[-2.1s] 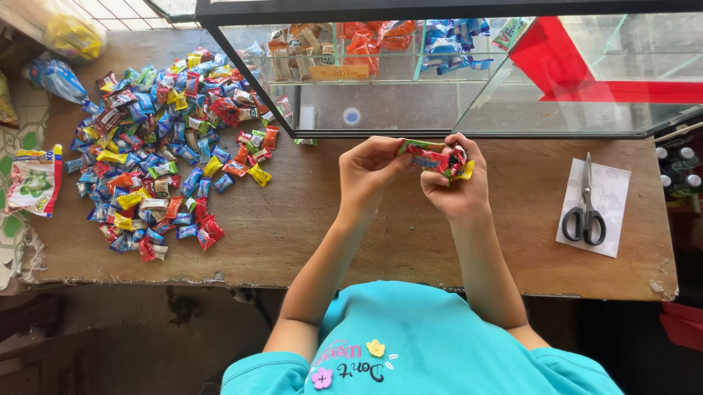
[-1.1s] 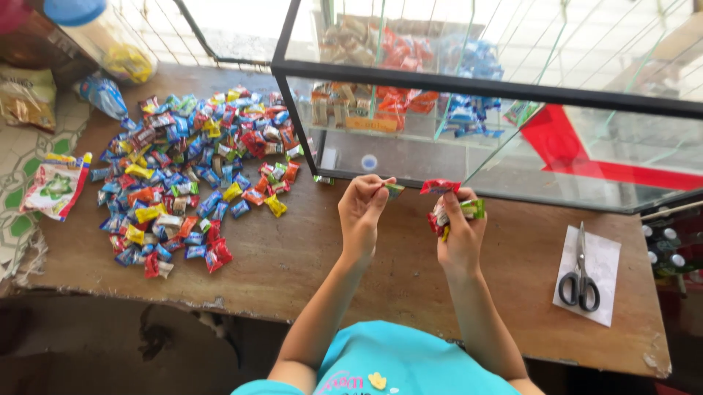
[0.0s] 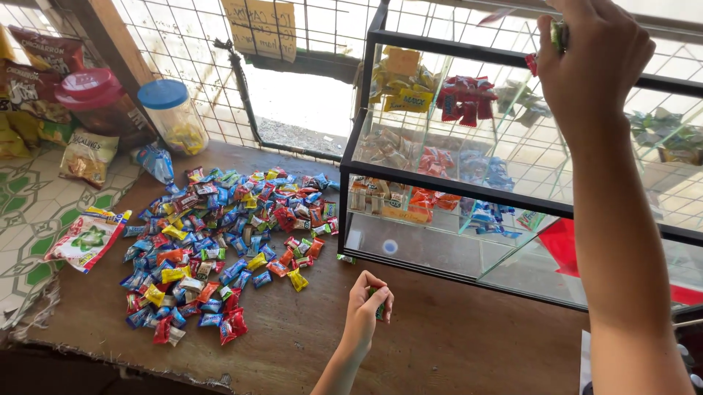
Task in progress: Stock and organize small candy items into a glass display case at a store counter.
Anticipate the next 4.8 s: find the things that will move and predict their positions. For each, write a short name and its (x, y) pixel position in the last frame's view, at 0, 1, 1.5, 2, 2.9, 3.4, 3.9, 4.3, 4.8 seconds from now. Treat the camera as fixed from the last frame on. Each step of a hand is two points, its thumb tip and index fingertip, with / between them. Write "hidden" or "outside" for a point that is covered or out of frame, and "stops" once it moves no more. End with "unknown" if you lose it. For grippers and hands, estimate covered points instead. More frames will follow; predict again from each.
handful of assorted wrapped candies: (548, 46) (473, 287) (474, 300) (465, 314) outside (639, 243) (456, 274) (483, 263) outside
green V-Fresh gum packet: (377, 304) (418, 303) (398, 289) (413, 304) (461, 353) (441, 311) (415, 255) (405, 252) (426, 269)
red and white wrapped candy: hidden (458, 292) (429, 275) (445, 291) outside hidden hidden hidden hidden
green and white wrapped candy: (559, 35) (491, 279) (482, 295) (470, 314) (574, 266) (652, 231) (449, 258) (462, 234) hidden
yellow wrapped candy: (489, 299) (474, 305) (463, 319) (455, 322) (548, 290) (615, 267) (467, 306) (484, 286) (511, 277)
left hand: (384, 287)/(380, 289) (441, 303)/(435, 297) (425, 289)/(419, 278) (441, 301)/(440, 294) (452, 353)/(468, 317) (470, 315)/(515, 306) (422, 264)/(420, 253) (417, 262)/(416, 250) (429, 276)/(428, 270)
right hand: (552, 17)/(562, 11) (460, 267)/(452, 263) (456, 282)/(443, 271) (453, 291)/(449, 285) outside (618, 214)/(616, 250) (453, 261)/(448, 274) (466, 244)/(457, 242) outside

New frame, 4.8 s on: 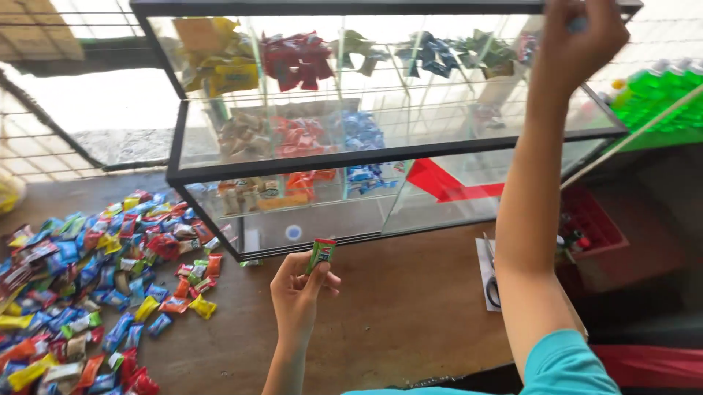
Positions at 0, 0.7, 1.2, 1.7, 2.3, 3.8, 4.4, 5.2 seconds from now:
handful of assorted wrapped candies: (576, 22) (404, 216) (375, 238) (384, 247) (423, 242) (432, 233) (416, 235) (415, 235)
green V-Fresh gum packet: (321, 256) (347, 242) (340, 246) (340, 246) (399, 222) (395, 158) hidden hidden
blue wrapped candy: hidden (393, 196) (352, 225) (385, 234) (427, 232) (428, 223) (403, 220) hidden
green wrapped candy: hidden (384, 219) (364, 234) (388, 238) (432, 237) (433, 229) (417, 224) (397, 220)
yellow wrapped candy: (395, 239) (424, 214) (400, 239) (388, 271) (414, 261) (436, 251) (425, 259) (418, 256)
dark red and white wrapped candy: hidden (413, 217) (382, 244) hidden hidden hidden hidden hidden
left hand: (325, 262)/(323, 256) (331, 253)/(325, 239) (328, 257)/(322, 245) (328, 260)/(320, 246) (367, 249)/(359, 227) (400, 162)/(390, 172) (400, 227)/(394, 223) (404, 224)/(391, 213)
right hand: outside (400, 179)/(392, 181) (380, 222)/(348, 208) (376, 237)/(361, 223) (409, 225)/(406, 223) (444, 208)/(420, 206) (413, 225)/(404, 208) (404, 221)/(401, 197)

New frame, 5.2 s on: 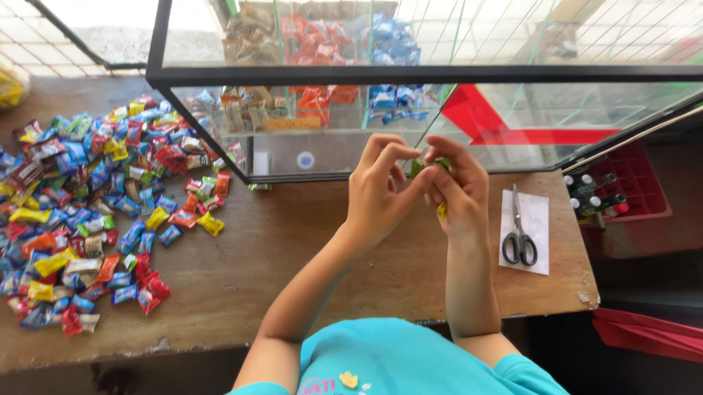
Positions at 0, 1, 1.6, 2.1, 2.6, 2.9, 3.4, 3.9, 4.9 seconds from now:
handful of assorted wrapped candies: (442, 187) (572, 48) hidden hidden hidden hidden hidden hidden hidden
yellow wrapped candy: (442, 210) (572, 55) (324, 94) hidden hidden hidden hidden hidden hidden
dark red and white wrapped candy: hidden hidden (438, 131) (431, 153) (424, 130) (560, 67) hidden hidden hidden
left hand: (432, 173)/(418, 157) (416, 169)/(417, 167) (315, 118)/(314, 115) outside unknown
right hand: (432, 169)/(433, 140) outside (438, 143)/(457, 103) (436, 156)/(446, 139) (438, 136)/(455, 131) (564, 84)/(591, 92) outside (536, 103)/(541, 96) (319, 270)/(312, 263)

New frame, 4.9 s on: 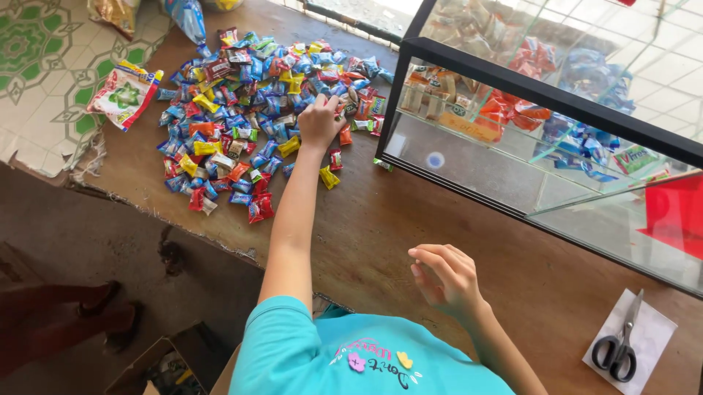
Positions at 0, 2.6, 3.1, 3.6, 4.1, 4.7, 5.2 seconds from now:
handful of red, orange and green candies: hidden (324, 136) (327, 153) (437, 286) (465, 232) (455, 223) (442, 217)
dark blue wrapped candy: hidden hidden hidden hidden (497, 256) (486, 242) (618, 152)
green and white wrapped candy: hidden hidden hidden (444, 290) (470, 219) (461, 208) (446, 200)
orange wrapped candy: hidden hidden hidden (433, 278) (454, 214) (444, 205) (430, 201)
left hand: (344, 119)/(336, 101) (334, 134)/(324, 131) (348, 148)/(334, 148) (461, 299)/(458, 274) (477, 233)/(477, 223) (468, 219)/(470, 210) (452, 211)/(458, 209)

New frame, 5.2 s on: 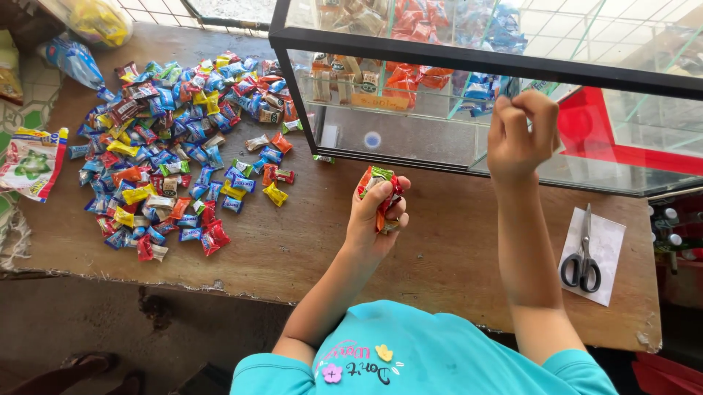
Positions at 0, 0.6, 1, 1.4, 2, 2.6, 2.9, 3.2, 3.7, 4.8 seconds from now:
handful of red, orange and green candies: (380, 193) (377, 191) (370, 197) (378, 201) (396, 178) (403, 191) (381, 194) (378, 192) (380, 200) (374, 197)
dark blue wrapped candy: (511, 89) (475, 98) (589, 48) hidden hidden hidden hidden hidden hidden hidden
green and white wrapped candy: (379, 176) (377, 176) (366, 176) (375, 181) (398, 161) (429, 178) (502, 119) (621, 81) hidden hidden
orange wrapped candy: (365, 181) (362, 180) (354, 181) (363, 187) (378, 163) (405, 186) (374, 186) (372, 184) (374, 191) (429, 95)
left hand: (387, 184)/(393, 181) (383, 186)/(386, 179) (372, 189)/(376, 176) (381, 193)/(386, 181) (409, 174)/(403, 163) (431, 204)/(418, 190) (402, 199)/(391, 186) (398, 197)/(387, 185) stops
right hand: (496, 94)/(501, 107) (476, 116)/(475, 120) (575, 72)/(580, 92) unknown

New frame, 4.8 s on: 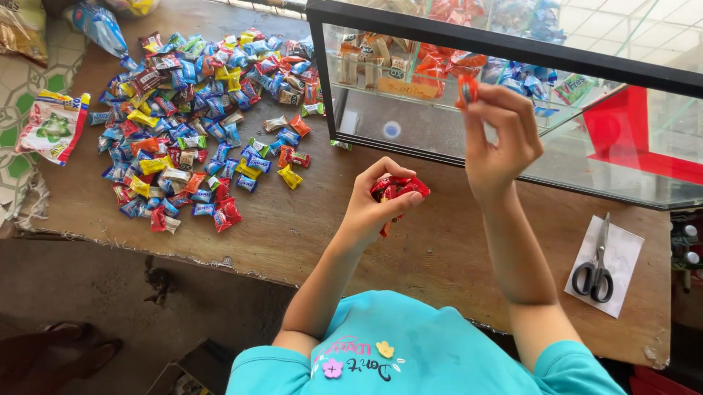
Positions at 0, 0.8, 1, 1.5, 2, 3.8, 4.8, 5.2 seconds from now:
handful of red, orange and green candies: (397, 191) (380, 188) (373, 188) (371, 209) (385, 204) (492, 6) (484, 123) (451, 173)
red wrapped candy: (415, 188) (401, 178) (404, 172) outside outside hidden hidden hidden
dark red and white wrapped candy: hidden hidden hidden hidden hidden outside (571, 76) (535, 144)
left hand: (421, 198)/(410, 182) (408, 188)/(393, 178) (392, 182)/(389, 178) (383, 182)/(380, 189) (404, 175)/(396, 186) outside (549, 97)/(554, 65) (489, 130)/(483, 164)
right hand: (460, 107)/(474, 101) (407, 179)/(399, 167) (413, 167)/(407, 157) outside outside outside (581, 90)/(588, 62) (557, 147)/(561, 141)

